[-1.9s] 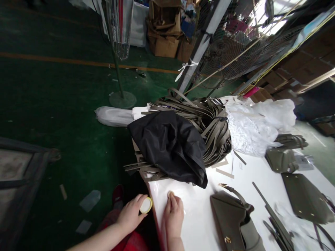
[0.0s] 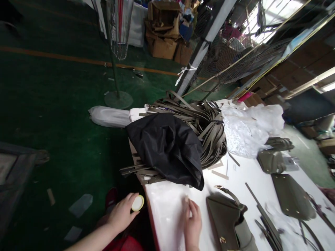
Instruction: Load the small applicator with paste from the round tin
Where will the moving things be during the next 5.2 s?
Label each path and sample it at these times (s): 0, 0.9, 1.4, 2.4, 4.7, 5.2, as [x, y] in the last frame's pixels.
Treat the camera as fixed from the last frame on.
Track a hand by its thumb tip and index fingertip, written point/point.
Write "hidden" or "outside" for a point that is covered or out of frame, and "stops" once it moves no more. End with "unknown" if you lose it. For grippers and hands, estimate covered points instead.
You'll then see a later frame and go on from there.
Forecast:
round yellow paste tin: [138, 203] [143, 212] [143, 217] [144, 220] [140, 216] [141, 223]
small beige applicator: hidden [146, 209] [203, 214] [186, 221] hidden [180, 243]
left hand: [133, 212]/[138, 195] [138, 221]/[144, 203] [138, 228]/[144, 208] [138, 230]/[145, 211] [133, 224]/[142, 208] [133, 231]/[144, 212]

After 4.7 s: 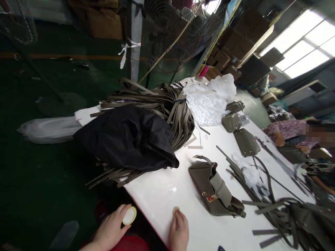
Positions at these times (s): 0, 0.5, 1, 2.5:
small beige applicator: hidden [173, 216] [145, 217] [143, 211]
left hand: [123, 225]/[130, 207] [125, 231]/[133, 210] [123, 229]/[132, 209] [131, 228]/[137, 206]

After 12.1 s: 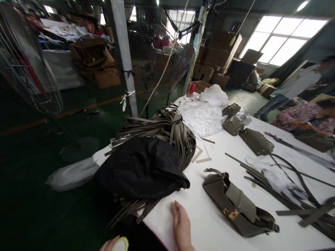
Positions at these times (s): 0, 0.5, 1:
round yellow paste tin: hidden [138, 242] [170, 230]
small beige applicator: [173, 206] [158, 229] [176, 228]
right hand: [175, 211]/[175, 206] [160, 241]/[158, 235] outside/[173, 237]

